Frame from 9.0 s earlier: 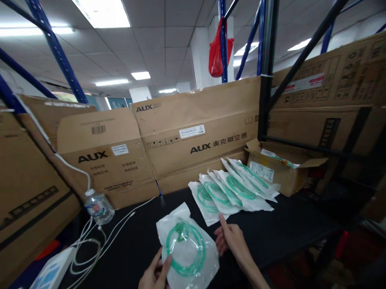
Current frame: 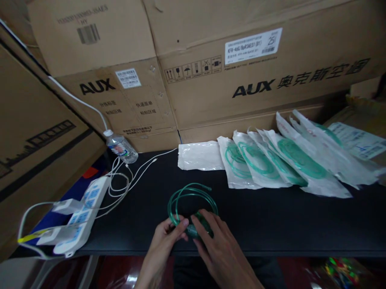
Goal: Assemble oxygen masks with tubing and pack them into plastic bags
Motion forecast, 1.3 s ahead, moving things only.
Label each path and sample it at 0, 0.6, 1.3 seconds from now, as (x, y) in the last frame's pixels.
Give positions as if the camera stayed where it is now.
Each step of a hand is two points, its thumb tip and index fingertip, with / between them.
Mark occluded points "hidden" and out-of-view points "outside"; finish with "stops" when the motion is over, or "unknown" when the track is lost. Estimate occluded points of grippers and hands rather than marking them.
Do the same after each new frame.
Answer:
clear green oxygen mask: (197, 227) (197, 220) (190, 215)
left hand: (189, 220)/(187, 225) (185, 215)/(189, 211) (187, 206)/(190, 205)
right hand: (199, 233)/(191, 217) (197, 225)/(190, 215) (198, 218)/(190, 211)

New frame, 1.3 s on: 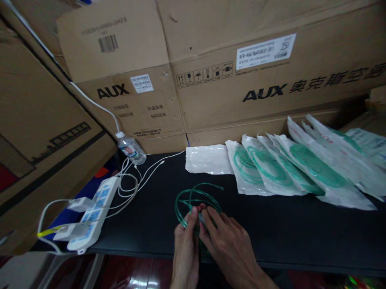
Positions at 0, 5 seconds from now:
coiled green tubing: (198, 209) (167, 163)
left hand: (196, 210)/(199, 208) (152, 171)/(149, 167)

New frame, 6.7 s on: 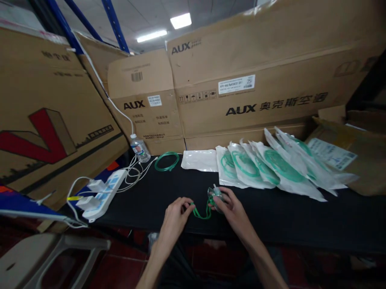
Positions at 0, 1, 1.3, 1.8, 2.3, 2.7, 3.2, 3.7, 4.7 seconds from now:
clear green oxygen mask: (215, 197) (214, 194) (211, 196) (209, 200) (208, 203) stops
green elastic strap: (201, 214) (206, 199) (204, 199) (204, 204) (202, 206) (208, 200) (208, 199) (210, 198) (207, 199)
left hand: (193, 205)/(193, 204) (201, 198)/(203, 196) (205, 202)/(209, 199) (207, 200)/(207, 202) (206, 195)/(207, 204) (206, 200)/(207, 205) (205, 200)/(206, 204) (204, 203)/(205, 209) (206, 199)/(207, 206)
right hand: (214, 197)/(214, 190) (226, 188)/(212, 188) (221, 192)/(210, 187) (214, 205)/(210, 193) (215, 205)/(210, 199) (213, 203)/(208, 198) (212, 200)/(208, 196) (214, 200)/(211, 200) (211, 204)/(207, 200)

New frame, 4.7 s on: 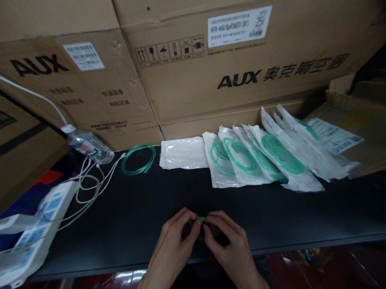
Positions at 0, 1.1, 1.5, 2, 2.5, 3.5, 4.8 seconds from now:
clear green oxygen mask: (201, 227) (203, 228) (201, 224) (205, 217) (205, 208) (211, 217) (214, 212)
green elastic strap: (201, 219) (203, 217) (201, 215) (170, 242) (159, 215) (174, 196) (169, 202)
left hand: (200, 220)/(201, 228) (201, 221)/(199, 229) (197, 220)/(197, 229) (161, 215)/(160, 217) (179, 224)/(178, 209) (200, 227)/(199, 242) (201, 238)/(199, 257)
right hand: (207, 227)/(201, 225) (209, 227)/(202, 225) (210, 222)/(204, 223) (212, 217)/(209, 216) (215, 219)/(213, 209) (203, 232)/(205, 222) (209, 217)/(212, 212)

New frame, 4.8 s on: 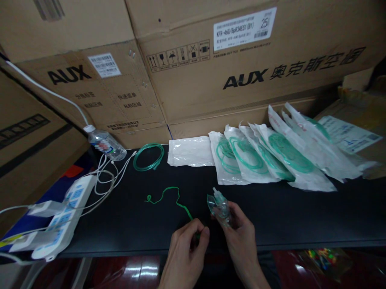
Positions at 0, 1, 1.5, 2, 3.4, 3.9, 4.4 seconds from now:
clear green oxygen mask: (219, 206) (219, 210) (218, 213) (218, 216) (223, 207) (222, 200) (219, 204)
green elastic strap: (176, 195) (150, 186) (133, 207) (122, 206) (114, 217) stops
left hand: (206, 229)/(204, 246) (143, 204)/(139, 190) (111, 207)/(121, 209) (142, 216)/(143, 207) (224, 216)/(228, 194) (224, 212)/(221, 196) (223, 212)/(229, 199)
right hand: (214, 210)/(217, 206) (214, 218)/(213, 209) unknown

